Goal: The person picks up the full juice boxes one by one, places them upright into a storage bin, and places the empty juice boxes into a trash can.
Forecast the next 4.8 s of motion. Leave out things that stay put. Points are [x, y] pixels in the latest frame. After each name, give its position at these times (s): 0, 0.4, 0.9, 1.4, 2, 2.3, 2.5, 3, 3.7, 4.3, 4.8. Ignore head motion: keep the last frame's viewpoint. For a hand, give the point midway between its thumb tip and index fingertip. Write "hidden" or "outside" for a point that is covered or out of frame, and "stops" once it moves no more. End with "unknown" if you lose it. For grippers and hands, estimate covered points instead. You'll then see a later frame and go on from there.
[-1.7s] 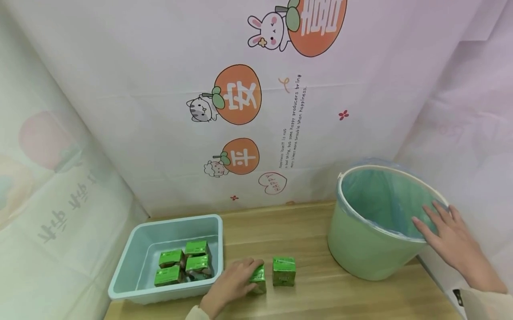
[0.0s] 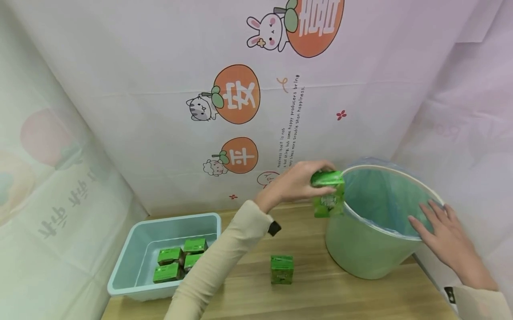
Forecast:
green juice box: [328, 194] [366, 177] hidden hidden hidden hidden hidden hidden hidden hidden hidden
green juice box: [281, 269] [281, 269] [281, 269] [281, 269] [281, 269] [281, 269] [281, 269] [281, 269] [281, 269] [290, 250] [303, 228]
left hand: [341, 183] [380, 166] [382, 156] [344, 175] [318, 205] [313, 221] [310, 233] [304, 256] [294, 264] [301, 245] [316, 218]

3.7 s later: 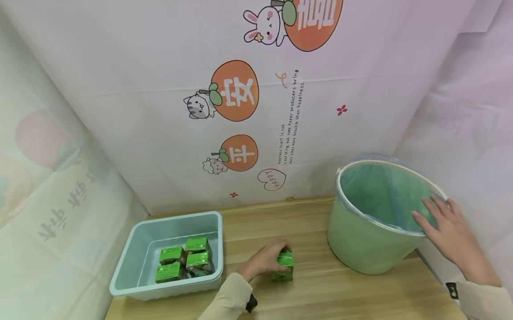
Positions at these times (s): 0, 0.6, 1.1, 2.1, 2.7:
green juice box: [283, 267] [292, 249] [304, 226] [364, 192] hidden
left hand: [296, 262] [302, 243] [318, 215] [386, 177] unknown

